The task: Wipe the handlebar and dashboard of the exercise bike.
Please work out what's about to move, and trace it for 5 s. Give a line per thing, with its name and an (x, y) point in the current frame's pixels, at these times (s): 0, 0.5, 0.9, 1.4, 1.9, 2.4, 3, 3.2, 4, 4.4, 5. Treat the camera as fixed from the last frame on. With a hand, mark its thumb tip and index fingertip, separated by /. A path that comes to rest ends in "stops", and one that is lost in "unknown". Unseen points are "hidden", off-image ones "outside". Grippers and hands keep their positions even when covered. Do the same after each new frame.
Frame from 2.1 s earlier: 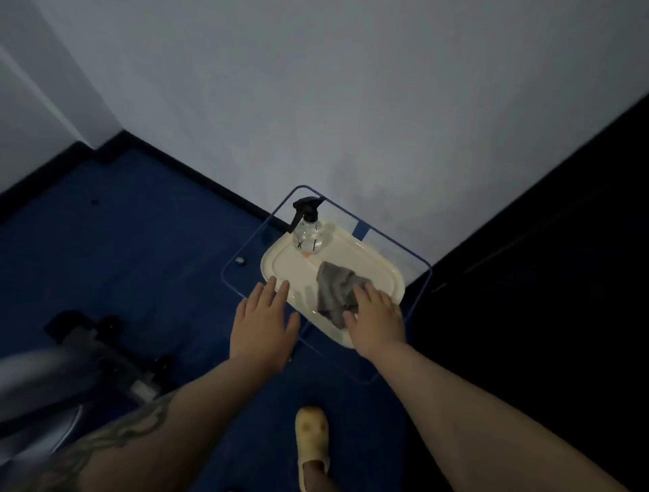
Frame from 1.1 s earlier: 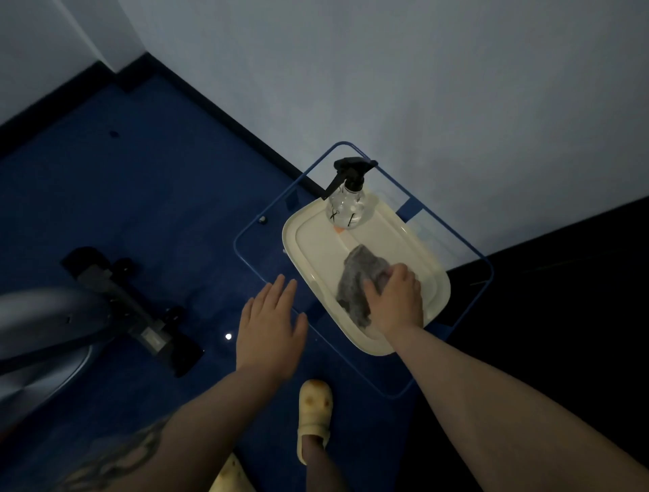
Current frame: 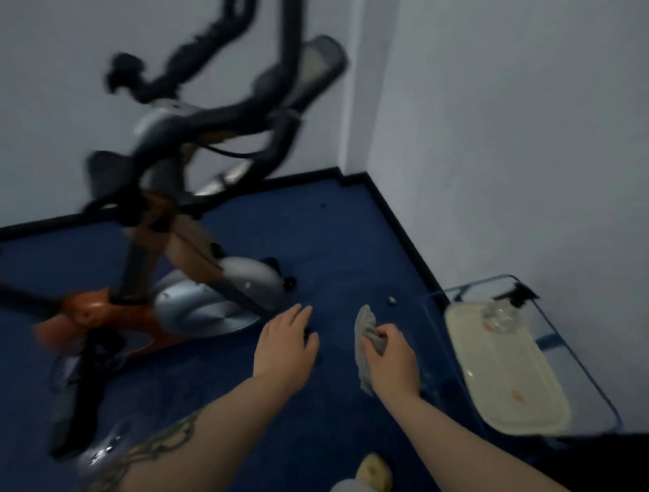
gray cloth: (365, 343) (38, 407) outside outside outside outside outside outside outside (36, 131) (75, 127)
left hand: (315, 327)/(308, 298) outside outside outside outside outside outside outside (23, 135)/(36, 141) (83, 117)/(98, 123) (116, 124)/(129, 130)
right hand: (364, 335)/(371, 343) (35, 394)/(46, 394) outside outside outside outside outside outside (5, 154)/outside (40, 133)/(35, 135) (79, 132)/(72, 131)

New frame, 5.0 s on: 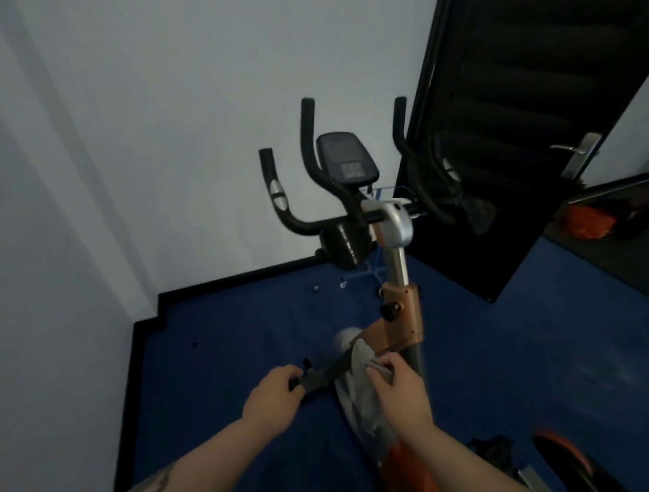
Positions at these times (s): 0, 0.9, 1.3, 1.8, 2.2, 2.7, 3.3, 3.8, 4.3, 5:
gray cloth: (363, 373) (345, 231) (347, 244) (341, 224) (347, 221) (342, 215) (362, 251) (335, 227) (366, 197) (357, 209)
left hand: (300, 380)/(302, 365) (324, 220)/(336, 219) (323, 224)/(338, 221) (321, 230)/(336, 229) (322, 228)/(334, 230) (318, 227)/(331, 230) (322, 230)/(335, 232) (315, 221)/(333, 229) (345, 225)/(348, 214) (342, 216)/(339, 215)
right hand: (369, 367)/(372, 373) (329, 242)/(328, 239) (351, 229)/(347, 229) (343, 241)/(338, 230) (344, 220)/(352, 227) (343, 207)/(348, 215) (369, 240)/(370, 238) (326, 226)/(327, 221) (358, 197)/(363, 183) (353, 215)/(347, 204)

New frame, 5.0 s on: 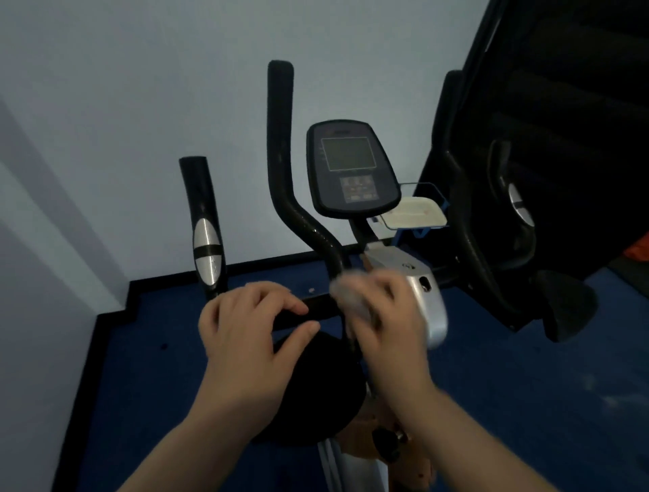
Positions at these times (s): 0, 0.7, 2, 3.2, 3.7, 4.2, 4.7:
gray cloth: (351, 296) (321, 242) (358, 312) (351, 285) (293, 228) (260, 152) (282, 186)
left hand: (316, 323)/(310, 316) (311, 314)/(309, 293) (308, 318)/(317, 298) (300, 317)/(312, 294) (207, 177)/(211, 150) (213, 148)/(222, 170) (216, 152)/(216, 179)
right hand: (342, 306)/(333, 285) (321, 242)/(310, 226) (344, 311)/(338, 290) (355, 281)/(343, 250) (301, 238)/(281, 209) (264, 156)/(253, 138) (284, 193)/(272, 176)

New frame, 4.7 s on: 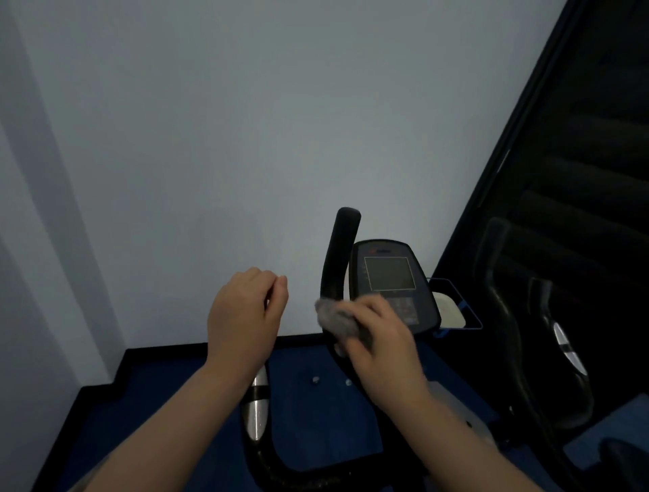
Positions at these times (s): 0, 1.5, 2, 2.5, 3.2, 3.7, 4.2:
gray cloth: (338, 321) (310, 230) (307, 246) (315, 281) (315, 282) (333, 358) (400, 487)
left hand: (277, 279)/(272, 306) (280, 283)/(273, 304) (280, 282)/(272, 304) (279, 284)/(273, 306) (279, 284)/(272, 306) (280, 287)/(285, 294) (367, 411)/(377, 368)
right hand: (339, 328)/(329, 311) (301, 231)/(321, 221) (304, 233)/(312, 240) (302, 296)/(309, 290) (314, 294)/(315, 289) (341, 379)/(342, 375) outside

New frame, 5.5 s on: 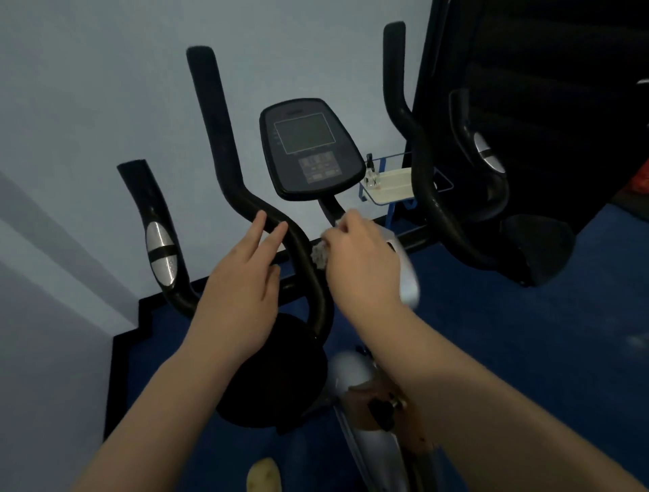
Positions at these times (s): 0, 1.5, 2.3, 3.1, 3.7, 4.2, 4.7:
gray cloth: (321, 255) (234, 315) (163, 270) (121, 151) (159, 235) (183, 278) (215, 292)
left hand: (277, 265)/(285, 216) (164, 246)/(196, 248) (122, 202)/(125, 177) (102, 177)/(142, 164) (123, 153)/(161, 145) (170, 202)/(163, 206) (188, 206)/(155, 204)
right hand: (334, 247)/(326, 236) (226, 297)/(231, 288) (172, 254)/(186, 272) (126, 129)/(144, 141) (130, 243)/(187, 224) (174, 273)/(219, 270) (229, 284)/(270, 267)

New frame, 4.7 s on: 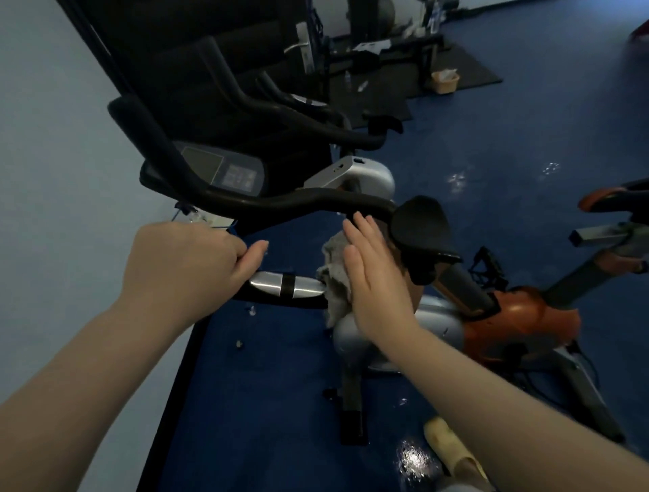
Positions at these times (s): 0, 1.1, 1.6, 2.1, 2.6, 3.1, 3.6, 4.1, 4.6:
gray cloth: (336, 278) (338, 249) (324, 273) (286, 290) (207, 290) (153, 267) (203, 258) (308, 292) (350, 252)
left hand: (257, 239)/(215, 279) (258, 235)/(219, 277) (245, 215)/(220, 265) (179, 252)/(200, 229) (152, 271)/(167, 231) (150, 284)/(163, 246) (191, 258)/(197, 217) (281, 248)/(257, 284) (271, 245)/(250, 286)
right hand: (352, 242)/(349, 215) (346, 229)/(372, 219) (330, 267)/(328, 238) (284, 296)/(278, 247) (202, 266)/(196, 248) (158, 237)/(165, 249) (212, 289)/(222, 265) (333, 260)/(330, 242) (375, 260)/(377, 255)

